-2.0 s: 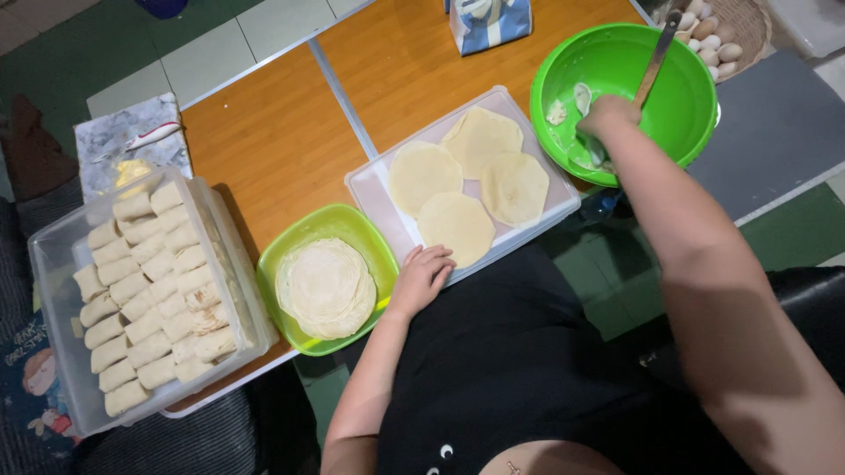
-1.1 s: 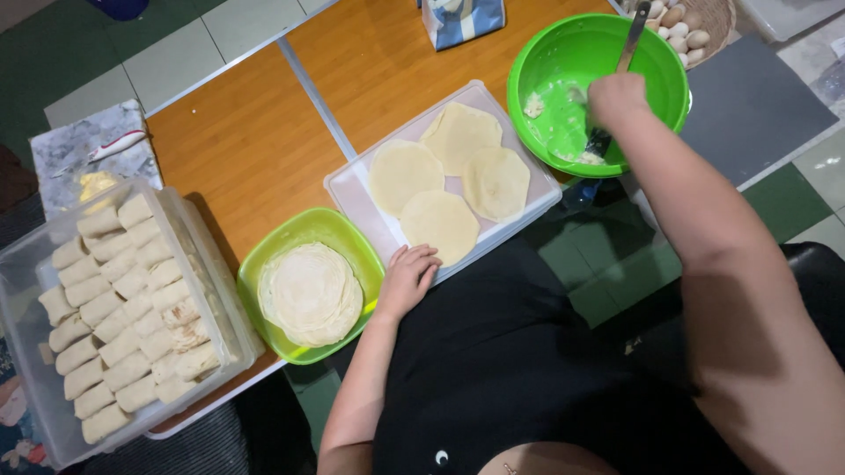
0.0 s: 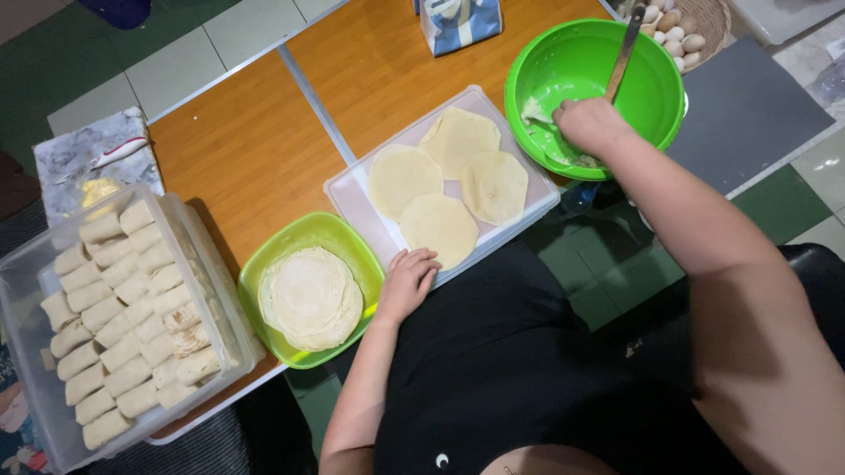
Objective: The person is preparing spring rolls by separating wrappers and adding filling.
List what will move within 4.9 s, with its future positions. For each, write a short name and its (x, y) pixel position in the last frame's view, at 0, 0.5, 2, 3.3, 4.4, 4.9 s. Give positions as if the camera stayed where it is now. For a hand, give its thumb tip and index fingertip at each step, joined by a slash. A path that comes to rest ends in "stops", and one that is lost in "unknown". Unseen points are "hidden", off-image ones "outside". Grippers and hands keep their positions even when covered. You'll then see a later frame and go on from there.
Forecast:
white plastic spoon: (549, 123) (546, 122) (555, 146) (572, 113) (549, 131) (567, 119)
left hand: (433, 272)/(436, 267) (434, 273)/(437, 268) (436, 270)/(439, 265) (437, 274)/(440, 269) (438, 272)/(441, 268) (430, 267)/(430, 245)
right hand: (569, 125)/(567, 122) (568, 118)/(567, 116) (565, 152)/(578, 146) (587, 125)/(586, 122) (552, 134)/(554, 135) (582, 123)/(575, 126)

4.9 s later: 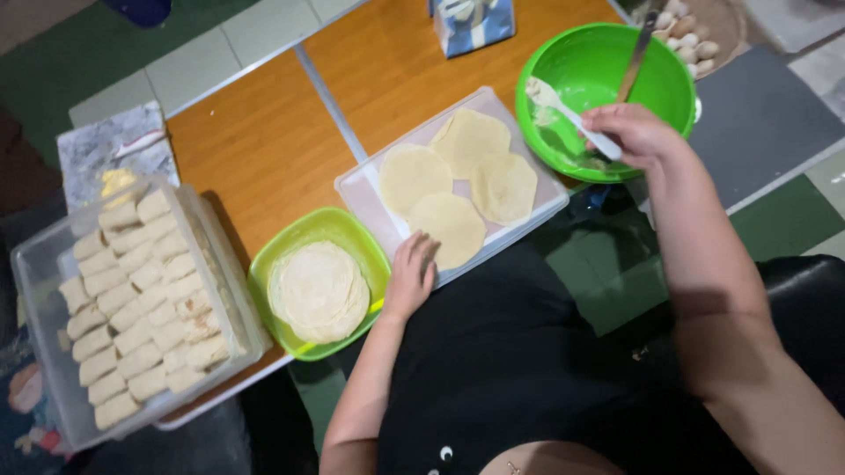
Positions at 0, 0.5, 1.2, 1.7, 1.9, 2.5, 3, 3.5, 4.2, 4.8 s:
white plastic spoon: (573, 117) (464, 226) (465, 234) (469, 226) (469, 226) (579, 96) (564, 120) (557, 117) (556, 111) (555, 118)
left hand: (431, 263)/(432, 241) (417, 256)/(413, 233) (419, 259)/(418, 236) stops
right hand: (589, 122)/(581, 124) (495, 235)/(492, 228) (497, 244)/(489, 234) (500, 240)/(490, 225) (502, 238)/(492, 225) (595, 108)/(600, 105) (582, 132)/(585, 127) (578, 126)/(582, 120) (574, 118)/(576, 115) (576, 124)/(577, 122)

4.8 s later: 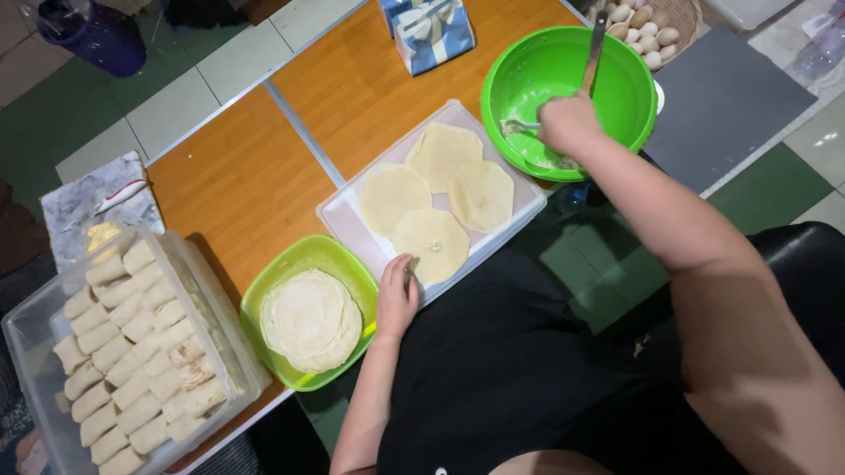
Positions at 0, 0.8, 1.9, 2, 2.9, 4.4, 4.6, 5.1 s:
white plastic spoon: (527, 127) (526, 123) (526, 116) (525, 118) (525, 122) (542, 125) (563, 109) (552, 119)
right hand: (547, 130)/(548, 128) (554, 126)/(552, 124) (550, 125)/(549, 122) (548, 125)/(547, 123) (545, 129)/(546, 125) (560, 129)/(558, 122) (588, 112)/(590, 108) (571, 122)/(572, 115)

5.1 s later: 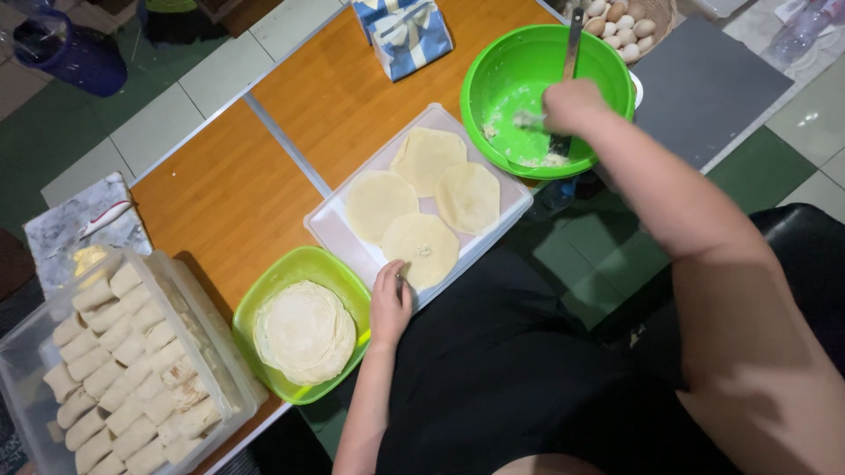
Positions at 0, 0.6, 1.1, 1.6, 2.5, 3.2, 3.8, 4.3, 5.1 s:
white plastic spoon: (533, 120) (581, 118) (578, 123) (564, 143) (565, 123) (553, 141) (543, 156) (527, 125) (516, 145)
wooden-handled black spatula: (569, 71) (569, 71) (569, 71) (569, 71) (606, 70) (574, 70) (537, 90) stops
right hand: (552, 122)/(553, 116) (603, 126)/(608, 118) (600, 129)/(605, 125) (583, 136)/(583, 133) (582, 117)/(583, 112) (576, 113)/(579, 109) (548, 151)/(558, 147) (530, 125)/(540, 125) (513, 143)/(524, 144)

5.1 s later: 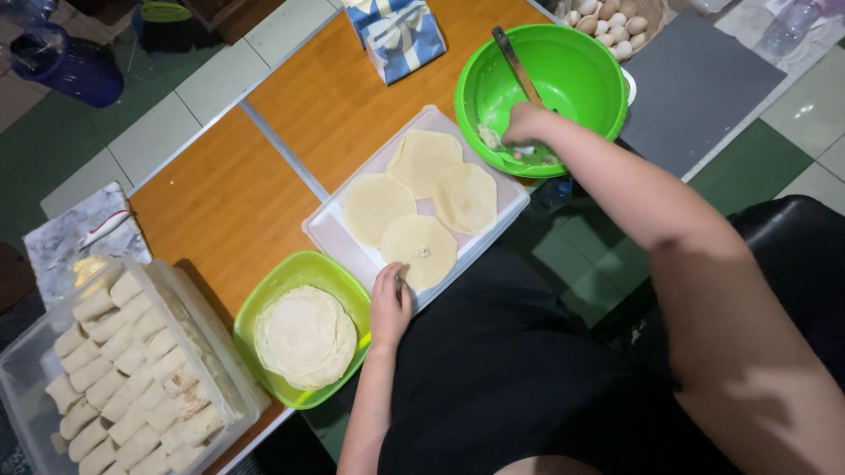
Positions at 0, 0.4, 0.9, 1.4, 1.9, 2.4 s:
white plastic spoon: (510, 146) (507, 131) (521, 124) (488, 210) stops
right hand: (506, 145)/(517, 145) (508, 129)/(508, 131) (531, 128)/(526, 125) (516, 224)/(505, 211) stops

